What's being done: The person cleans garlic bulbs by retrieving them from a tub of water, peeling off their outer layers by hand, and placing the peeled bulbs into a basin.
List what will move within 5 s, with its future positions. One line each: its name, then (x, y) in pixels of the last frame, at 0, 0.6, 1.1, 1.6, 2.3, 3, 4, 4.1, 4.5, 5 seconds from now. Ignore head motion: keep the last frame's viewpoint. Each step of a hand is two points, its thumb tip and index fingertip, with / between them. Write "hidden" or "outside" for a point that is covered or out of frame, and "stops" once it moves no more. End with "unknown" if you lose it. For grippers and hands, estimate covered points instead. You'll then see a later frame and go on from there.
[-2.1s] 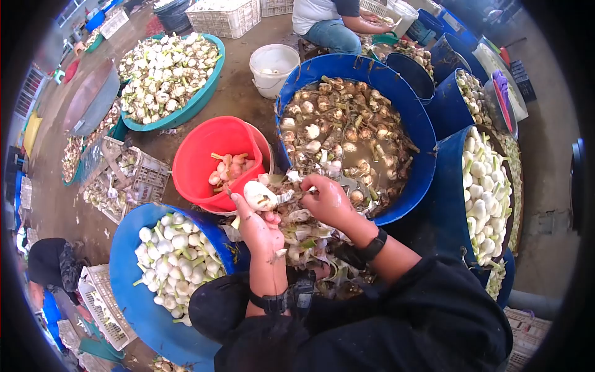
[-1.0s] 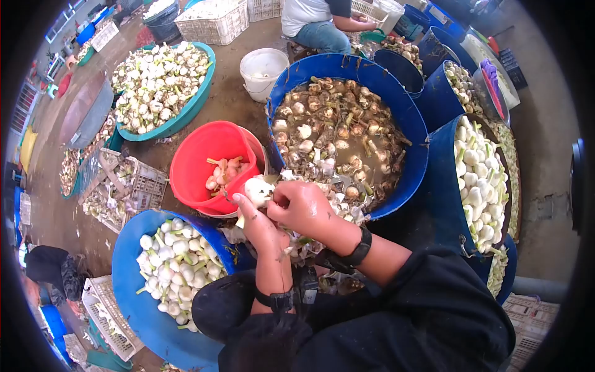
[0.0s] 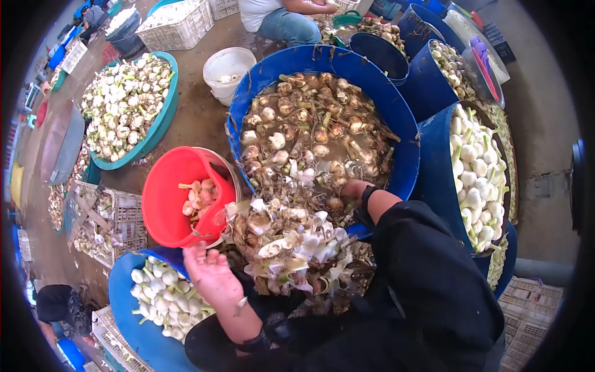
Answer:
garlic bulb: hidden (253, 241) (261, 258) (265, 250) (225, 238) (221, 240) (231, 235) (235, 239) (259, 240) (257, 248)
left hand: (183, 252)/(190, 245) (250, 228)/(257, 223) (247, 242)/(263, 229) (272, 257)/(271, 230) (207, 246)/(220, 233) (206, 243)/(211, 243) (228, 224)/(223, 216) (237, 230)/(233, 222) (255, 233)/(249, 213) (262, 259)/(264, 237)
right hand: (333, 182)/(337, 182) (273, 249)/(279, 245) (273, 270)/(280, 265) (285, 237)/(283, 224) (336, 223)/(329, 219) (256, 238)/(261, 236) (252, 227)/(240, 211) (263, 240)/(261, 232) (268, 228)/(275, 236) (264, 229)/(266, 237)

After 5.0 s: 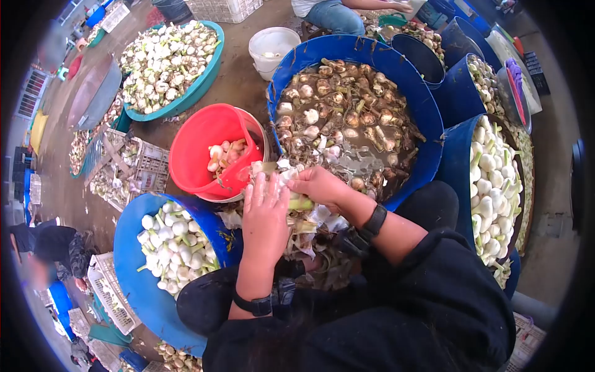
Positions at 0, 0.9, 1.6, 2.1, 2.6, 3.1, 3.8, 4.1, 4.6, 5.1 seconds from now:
garlic bulb: (277, 196) (164, 244) hidden hidden hidden hidden hidden hidden hidden hidden
garlic bulb: hidden hidden (332, 163) (255, 200) (263, 207) (271, 197) (231, 217) (182, 248) hidden hidden
garlic bulb: hidden hidden hidden hidden hidden hidden hidden hidden (269, 184) (259, 208)
left hand: (280, 206)/(287, 185) (151, 249)/(152, 237) (274, 177)/(260, 168) (264, 191)/(258, 190) (264, 194)/(265, 191) (270, 210)/(267, 202) (215, 231)/(238, 223) (179, 246)/(198, 230) (273, 185)/(261, 174) (252, 197)/(251, 189)
right hand: (287, 181)/(287, 190) (294, 217)/(284, 205) (319, 153)/(317, 152) (276, 210)/(277, 199) (277, 198)/(282, 204) (284, 186)/(273, 192) (292, 222)/(280, 212) (347, 131)/(351, 128) (282, 178)/(281, 168) (271, 216)/(279, 222)

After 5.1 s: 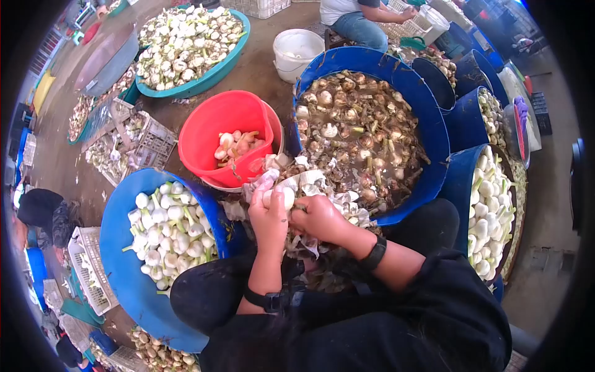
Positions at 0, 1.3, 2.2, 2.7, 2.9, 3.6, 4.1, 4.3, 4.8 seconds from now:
garlic bulb: (280, 198) (259, 204) hidden hidden hidden hidden hidden hidden hidden
garlic bulb: hidden hidden (366, 179) (293, 200) (302, 202) (270, 181) (243, 206) (259, 205) (242, 202)
left hand: (276, 185)/(273, 178) (235, 196)/(250, 189) (261, 173)/(249, 165) (292, 187)/(292, 186) (300, 190)/(300, 173) (251, 183)/(261, 176) (218, 194)/(233, 186) (222, 189)/(246, 192) (206, 205)/(236, 189)
right hand: (292, 208)/(297, 215) (296, 224)/(288, 223) (366, 174)/(369, 174) (310, 205)/(314, 205) (315, 197)/(311, 210) (329, 219)/(320, 220) (380, 151)/(363, 153) (285, 201)/(283, 172) (264, 216)/(264, 205)

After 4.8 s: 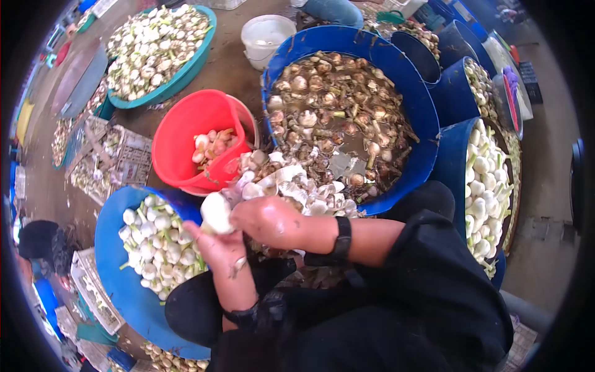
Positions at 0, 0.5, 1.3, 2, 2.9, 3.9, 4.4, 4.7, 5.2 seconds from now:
garlic bulb: hidden hidden (314, 148) (258, 200) (279, 186) (251, 196) (249, 201) (223, 206) (219, 210)
left hand: (182, 221)/(210, 199) (184, 199)/(192, 194) (254, 181)/(246, 176) (260, 186)/(258, 184) (277, 205)/(279, 193) (257, 205)/(241, 201) (234, 198)/(228, 197) (200, 203)/(210, 190) (200, 213)/(208, 205)
right hand: (239, 228)/(238, 216) (326, 138)/(327, 131) (317, 167)/(318, 160) (275, 199)/(283, 201) (286, 172)/(273, 178) (276, 195)/(281, 197) (261, 174)/(271, 195) (300, 132)/(291, 154) (309, 139)/(303, 135)

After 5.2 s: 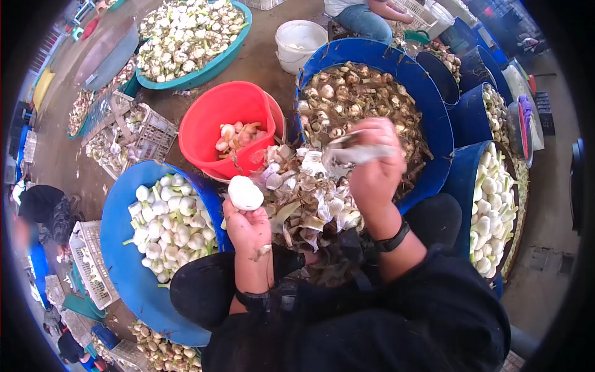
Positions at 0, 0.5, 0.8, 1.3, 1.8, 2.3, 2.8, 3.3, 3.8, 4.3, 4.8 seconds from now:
garlic bulb: hidden hidden hidden (308, 162) (284, 191) (303, 194) (270, 180) (264, 174) (269, 173) (236, 182) hidden
left hand: (227, 192)/(236, 186) (229, 191)/(237, 185) (172, 218)/(188, 205) (308, 163)/(295, 150) (290, 181)/(289, 185) (311, 198)/(309, 170) (263, 178)/(263, 171) (256, 182)/(246, 180) (274, 180)/(263, 181) (219, 188)/(233, 190) (230, 163)/(245, 155)
right hand: (353, 129)/(348, 126) (282, 158)/(280, 181) (330, 128)/(336, 128) (317, 145)/(323, 121) (305, 199)/(311, 198) (309, 170)/(306, 181) (320, 175)/(303, 169) (286, 179)/(298, 179) (291, 183)/(293, 187) (327, 152)/(323, 152) (329, 164)/(335, 155)

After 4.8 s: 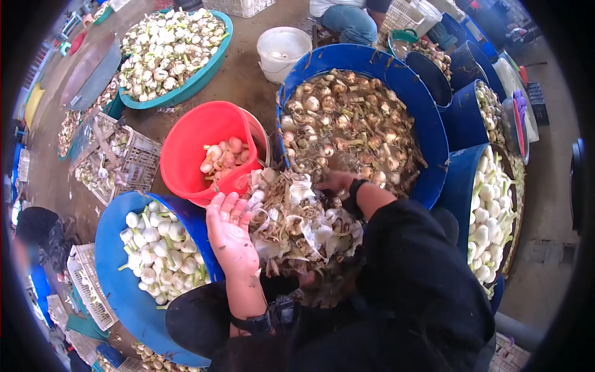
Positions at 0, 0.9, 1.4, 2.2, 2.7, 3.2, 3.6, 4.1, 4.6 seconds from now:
garlic bulb: hidden (253, 222) (274, 221) (244, 215) (247, 213) (244, 213) (241, 214) (236, 220) (231, 226)
left hand: (206, 206)/(223, 192) (237, 205)/(249, 209) (281, 232)/(266, 202) (239, 223)/(231, 216) (245, 222)/(235, 217) (242, 226)/(233, 223) (232, 224)/(225, 221) (217, 221)/(223, 228) (211, 224)/(217, 235)
right hand: (318, 181)/(324, 171) (270, 236)/(280, 232) (282, 201)/(289, 212) (258, 216)/(256, 207) (261, 215)/(261, 202) (263, 216)/(276, 218) (271, 223)/(275, 222) (257, 217)/(261, 210) (250, 226)/(258, 222)

